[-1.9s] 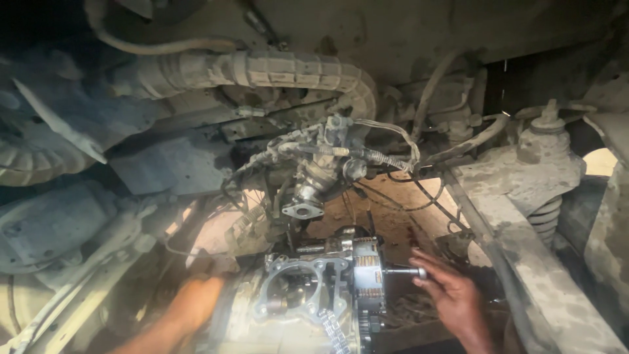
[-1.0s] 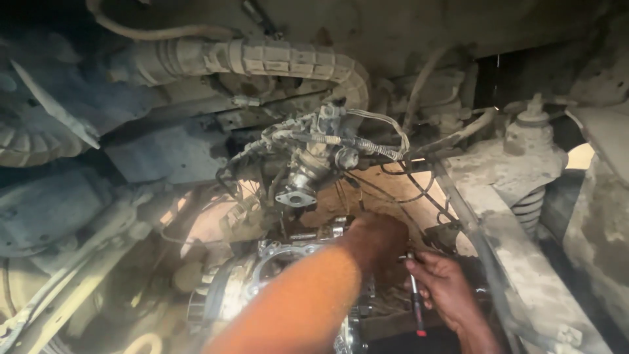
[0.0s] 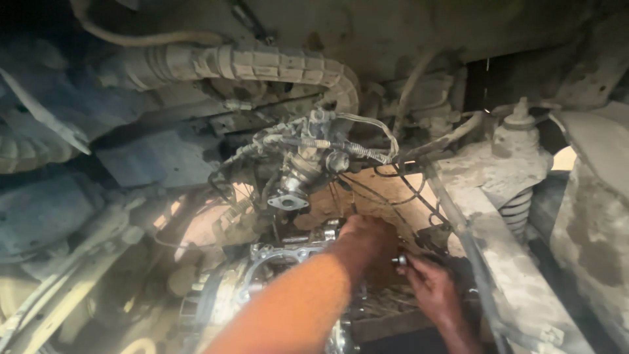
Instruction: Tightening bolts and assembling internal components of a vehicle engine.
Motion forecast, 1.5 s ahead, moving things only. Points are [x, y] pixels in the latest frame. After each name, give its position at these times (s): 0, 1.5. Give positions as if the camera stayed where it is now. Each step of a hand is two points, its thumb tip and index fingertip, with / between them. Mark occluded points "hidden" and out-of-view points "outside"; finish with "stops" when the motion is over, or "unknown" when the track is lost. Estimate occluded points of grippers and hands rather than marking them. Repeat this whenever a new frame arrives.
long silver bolt: [398, 261] [377, 254]
left hand: [389, 277]/[379, 249] [200, 276]/[202, 285]
right hand: [406, 269]/[403, 252] [390, 261]/[385, 246]

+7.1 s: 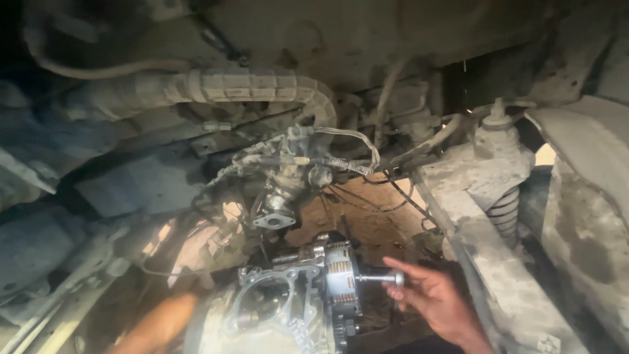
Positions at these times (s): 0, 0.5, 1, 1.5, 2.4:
long silver bolt: [382, 278] [385, 278] [384, 290] [388, 283] [393, 286]
right hand: [395, 294]/[387, 262] [399, 290]/[394, 266] [373, 302]/[373, 290] [381, 273]/[382, 266] [378, 266]/[382, 251]

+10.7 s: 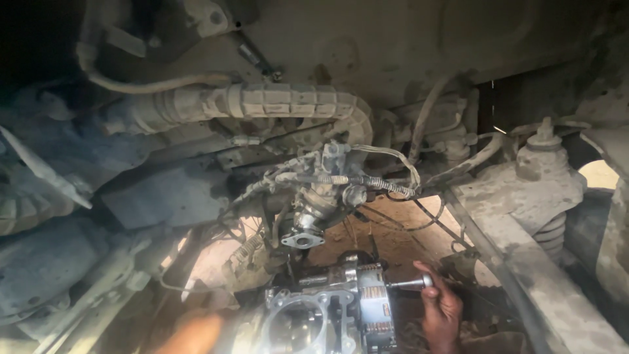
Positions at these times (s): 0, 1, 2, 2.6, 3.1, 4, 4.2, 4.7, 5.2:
long silver bolt: [411, 282] [408, 290] [416, 301] [420, 303] [421, 319] [418, 319] [417, 319] [437, 315] [426, 324]
right hand: [429, 285]/[424, 266] [428, 293]/[418, 280] [436, 308]/[427, 295] [438, 310]/[430, 314] [447, 327]/[433, 312] [440, 328]/[426, 308] [439, 329]/[426, 309] [463, 325]/[442, 310] [453, 337]/[435, 315]

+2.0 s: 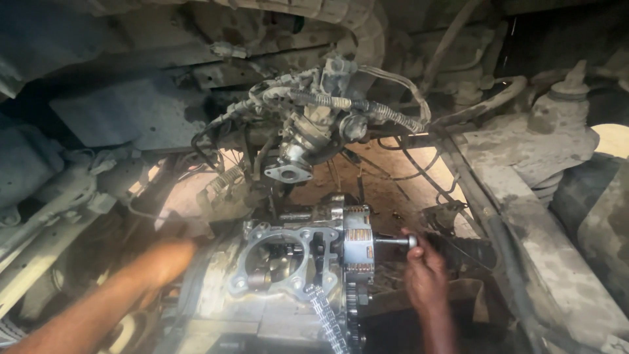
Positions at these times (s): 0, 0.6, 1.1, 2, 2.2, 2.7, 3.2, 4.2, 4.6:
long silver bolt: [396, 241] [402, 242] [400, 257] [398, 256] [397, 256] [417, 253] [406, 261] [398, 256] [408, 251]
left hand: [193, 250]/[201, 258] [196, 249]/[200, 259] [193, 248]/[194, 264] [192, 244]/[194, 255] [193, 248]/[196, 257] [189, 242]/[188, 253] [193, 243]/[193, 254] [191, 242]/[200, 256] [180, 250]/[188, 262]
right hand: [416, 248]/[408, 236] [419, 249]/[409, 253] [425, 265]/[413, 251] [419, 265]/[407, 247] [418, 266]/[407, 248] [442, 263]/[422, 249] [432, 273]/[416, 253] [418, 263]/[405, 257] [439, 259]/[424, 252]

